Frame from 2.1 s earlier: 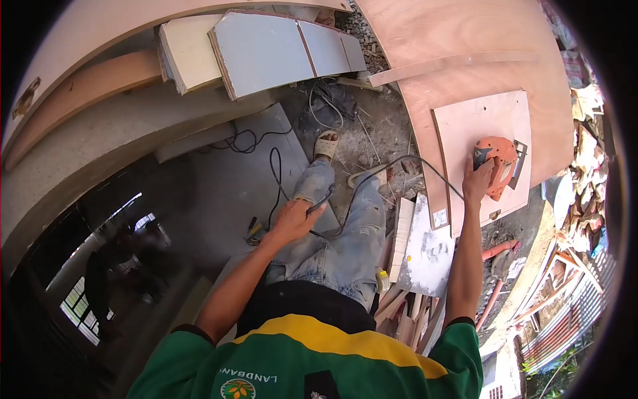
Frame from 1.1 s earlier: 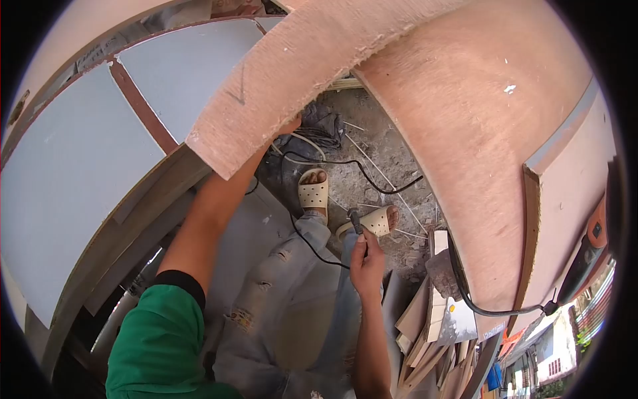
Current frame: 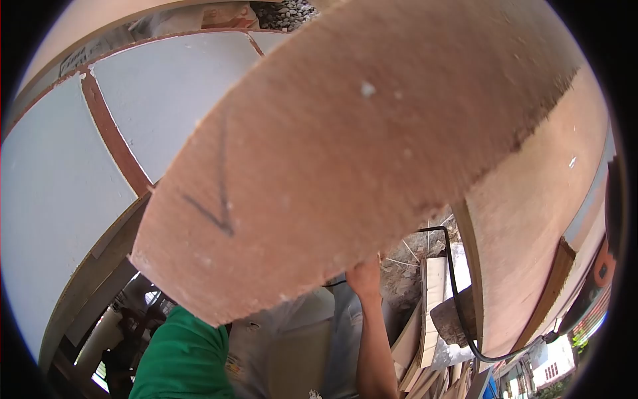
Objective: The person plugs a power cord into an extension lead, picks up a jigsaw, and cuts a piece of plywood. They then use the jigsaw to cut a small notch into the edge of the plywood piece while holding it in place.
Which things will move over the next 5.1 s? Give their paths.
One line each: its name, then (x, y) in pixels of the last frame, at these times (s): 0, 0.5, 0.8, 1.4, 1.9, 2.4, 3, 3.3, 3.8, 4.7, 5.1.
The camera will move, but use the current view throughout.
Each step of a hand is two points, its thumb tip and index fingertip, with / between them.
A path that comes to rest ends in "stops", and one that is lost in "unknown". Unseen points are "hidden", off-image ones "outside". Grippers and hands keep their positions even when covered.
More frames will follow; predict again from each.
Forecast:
black power cord with plug: (337, 283) (335, 162) (334, 139) (343, 131) (330, 135) (326, 135) (383, 217) stops
left hand: (292, 153)/(282, 146) (294, 189)/(285, 167) (275, 347)/(247, 320) (275, 343)/(251, 320) (277, 342)/(254, 321) (274, 340)/(252, 321) outside outside outside outside unknown
right hand: (349, 249)/(354, 240) (333, 163)/(338, 167) (332, 136)/(338, 140) (331, 129)/(340, 132) (315, 130)/(330, 131) (316, 130)/(330, 133) outside outside outside unknown

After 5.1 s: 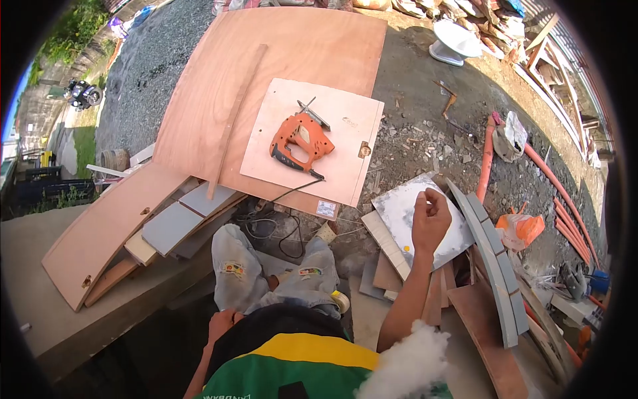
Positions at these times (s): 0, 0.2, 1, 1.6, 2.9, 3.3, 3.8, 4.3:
orange jigsaw: (301, 141) (301, 141) (306, 128) (374, 234) (351, 223) stops
left hand: (239, 314)/(236, 319) (242, 317)/(238, 321) (148, 342)/(150, 343) (179, 85)/(178, 75) (344, 202)/(351, 153) stops
right hand: (418, 195)/(422, 191) (328, 192)/(333, 188) (290, 144)/(296, 132) (362, 245)/(370, 241) (339, 234)/(346, 236) stops

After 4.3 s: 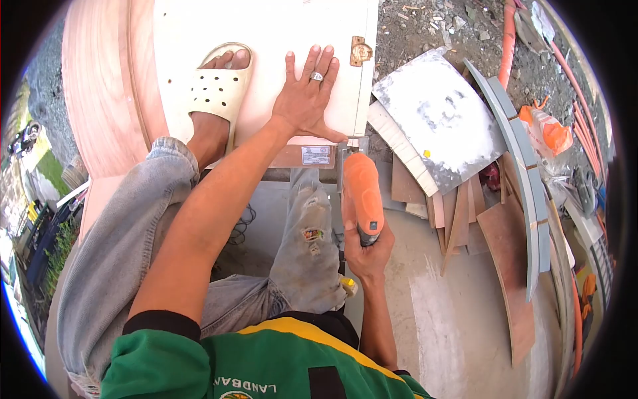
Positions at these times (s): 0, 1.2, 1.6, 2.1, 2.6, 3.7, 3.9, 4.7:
left hand: (343, 143)/(332, 60) (344, 144)/(332, 60) (345, 144)/(333, 61) (346, 144)/(332, 62) (346, 144)/(344, 63) (347, 143)/(368, 88) stops

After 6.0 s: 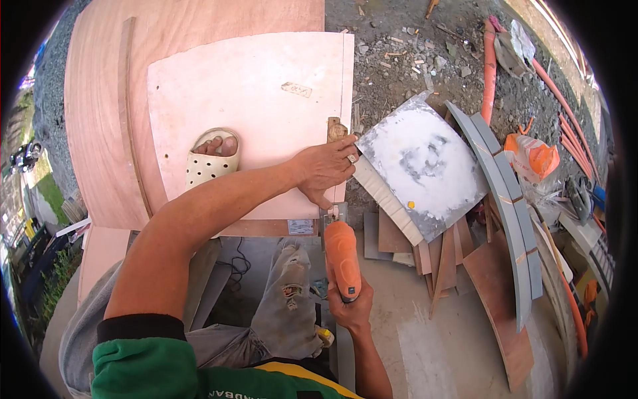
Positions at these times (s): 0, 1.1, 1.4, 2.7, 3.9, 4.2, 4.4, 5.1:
left hand: (327, 203)/(342, 162) (329, 200)/(340, 162) (329, 199)/(340, 163) (319, 200)/(351, 162) (319, 204)/(347, 150) (322, 202)/(342, 147) stops
right hand: (331, 285)/(338, 280) (330, 282)/(338, 276) (330, 281)/(338, 275) (333, 278)/(342, 265) (329, 281)/(339, 267) stops

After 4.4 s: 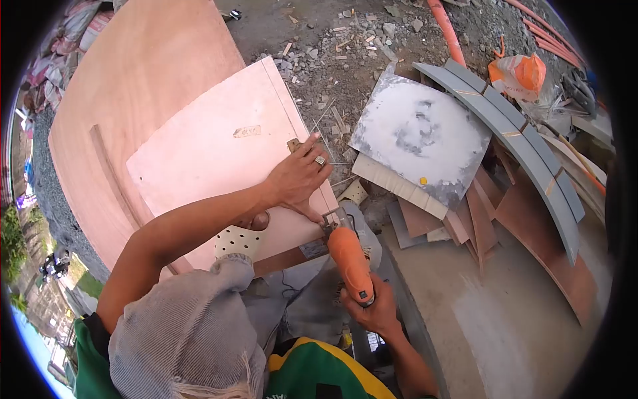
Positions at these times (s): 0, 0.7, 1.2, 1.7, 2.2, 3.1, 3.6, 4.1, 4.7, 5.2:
left hand: (322, 223)/(318, 164) (320, 218)/(316, 165) (321, 218)/(314, 166) (320, 217)/(315, 166) (320, 216)/(315, 166) (320, 213)/(314, 168) stops

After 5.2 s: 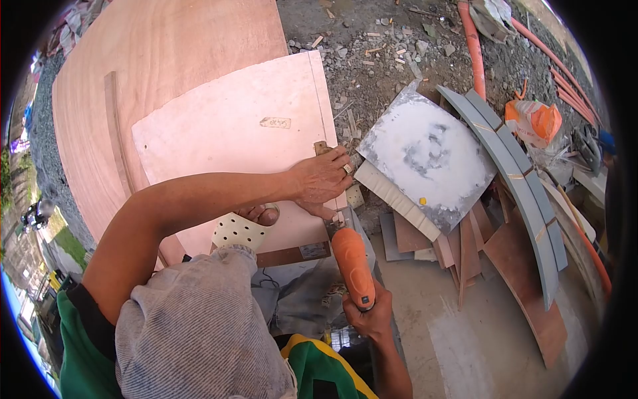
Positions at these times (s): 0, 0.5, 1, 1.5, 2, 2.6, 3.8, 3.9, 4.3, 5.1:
left hand: (329, 214)/(332, 175) (329, 212)/(334, 176) (329, 210)/(335, 176) (328, 209)/(335, 176) (327, 209)/(333, 178) (327, 207)/(336, 178) (322, 210)/(337, 154) (324, 210)/(336, 158) (323, 204)/(331, 160) (323, 202)/(329, 160)

